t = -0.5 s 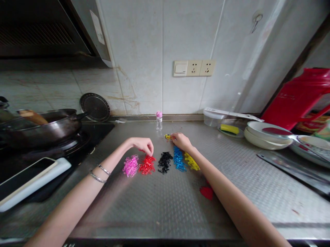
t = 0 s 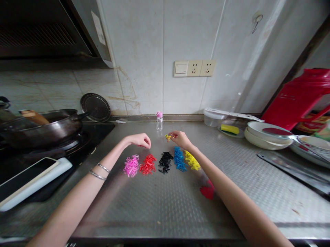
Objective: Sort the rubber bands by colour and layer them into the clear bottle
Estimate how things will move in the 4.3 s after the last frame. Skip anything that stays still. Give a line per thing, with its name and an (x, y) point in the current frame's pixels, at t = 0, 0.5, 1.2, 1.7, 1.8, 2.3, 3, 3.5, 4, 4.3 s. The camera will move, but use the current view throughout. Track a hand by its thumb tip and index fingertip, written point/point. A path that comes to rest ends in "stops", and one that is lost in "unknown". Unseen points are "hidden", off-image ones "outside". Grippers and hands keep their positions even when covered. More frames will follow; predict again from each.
red rubber band: hidden hidden hidden (166, 141) (162, 143) (151, 155) hidden hidden hidden hidden
left hand: (150, 148)/(150, 149) (150, 141)/(150, 141) (168, 142)/(167, 142) (165, 142)/(165, 143) (162, 143)/(161, 144) (150, 156)/(151, 156) (152, 145)/(151, 147) (154, 141)/(155, 141) (156, 139)/(157, 138) (162, 137)/(163, 137)
right hand: (172, 138)/(168, 136) (157, 153)/(150, 151) (184, 136)/(181, 133) (181, 138)/(178, 135) (181, 139)/(177, 135) (179, 138)/(175, 136) (183, 136)/(180, 133) (182, 138)/(178, 135) (180, 135)/(177, 131) (170, 137)/(166, 133)

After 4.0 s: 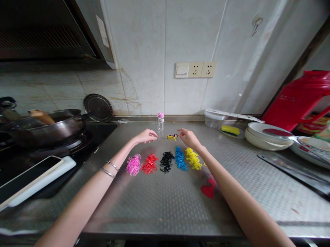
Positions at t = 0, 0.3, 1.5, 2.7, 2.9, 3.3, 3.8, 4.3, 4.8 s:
left hand: (157, 139)/(158, 138) (164, 137)/(164, 137) (168, 151)/(169, 150) (152, 137)/(153, 135) (155, 140)/(156, 138) (165, 139)/(165, 139) (168, 138)/(168, 138) stops
right hand: (181, 135)/(178, 132) (172, 137)/(168, 133) (178, 137)/(174, 133) (166, 143)/(161, 139) (186, 134)/(183, 131) (194, 138)/(190, 135) stops

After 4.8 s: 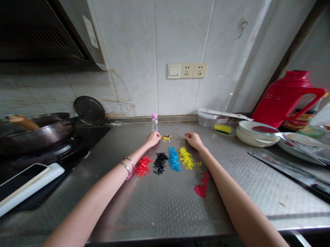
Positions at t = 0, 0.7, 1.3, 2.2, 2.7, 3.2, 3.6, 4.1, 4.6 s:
left hand: (161, 137)/(162, 139) (182, 149)/(182, 149) (158, 135)/(159, 135) (153, 138)/(153, 138) (165, 142)/(165, 143) (170, 142)/(170, 143) (178, 143)/(178, 144) (171, 142)/(170, 145) (158, 140)/(157, 142)
right hand: (188, 138)/(184, 136) (187, 138)/(185, 136) (183, 137)/(180, 136) (178, 136)/(173, 134) (187, 147)/(182, 145) (188, 144)/(183, 142) (189, 142)/(184, 140) (186, 140)/(182, 139) (172, 138)/(168, 136)

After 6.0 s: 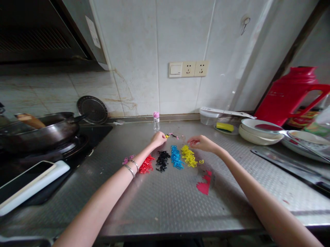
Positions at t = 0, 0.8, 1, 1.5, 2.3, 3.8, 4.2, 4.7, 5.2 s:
left hand: (166, 140)/(166, 141) (184, 147)/(184, 145) (169, 141)/(169, 140) (157, 141)/(158, 142) (147, 134)/(148, 135) (162, 137)/(162, 136) stops
right hand: (192, 146)/(187, 144) (195, 144)/(191, 142) (193, 141)/(189, 140) (180, 139)/(178, 136) (171, 135)/(167, 132) (184, 134)/(181, 133) (184, 135)/(182, 133) (184, 135)/(181, 134) (169, 135)/(165, 133)

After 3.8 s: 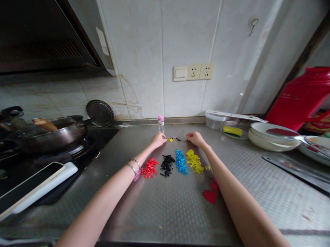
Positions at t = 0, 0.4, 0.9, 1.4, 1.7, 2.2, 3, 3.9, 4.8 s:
black rubber band: hidden hidden hidden (168, 139) (166, 139) (168, 148) (166, 153) hidden hidden
left hand: (167, 141)/(166, 139) (167, 140)/(168, 140) (165, 139)/(166, 140) (167, 139)/(168, 140) (167, 140)/(167, 141) (166, 150)/(167, 151) (163, 150)/(163, 151) (166, 140)/(166, 139) (167, 140)/(168, 142)
right hand: (189, 138)/(186, 136) (189, 139)/(187, 137) (189, 138)/(186, 137) (174, 139)/(169, 137) (171, 140)/(168, 140) (175, 138)/(174, 138) (183, 137)/(181, 138) (197, 150)/(194, 149) (198, 149)/(194, 149)

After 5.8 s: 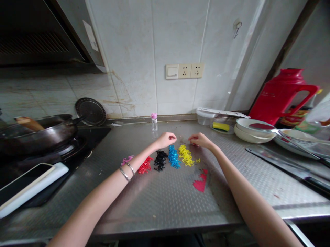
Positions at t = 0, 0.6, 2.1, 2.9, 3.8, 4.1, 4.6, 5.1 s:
left hand: (176, 141)/(176, 141) (135, 137)/(135, 137) (134, 139)/(135, 140) (134, 139)/(135, 140) (141, 139)/(141, 139) (157, 138)/(157, 138) (161, 138)/(162, 139) (161, 139)/(161, 140)
right hand: (191, 142)/(188, 141) (203, 159)/(204, 159) (177, 138)/(176, 138) (173, 135)/(172, 136) (173, 137)/(172, 139) (179, 138)/(178, 138) (179, 138)/(178, 139) (177, 137)/(176, 137)

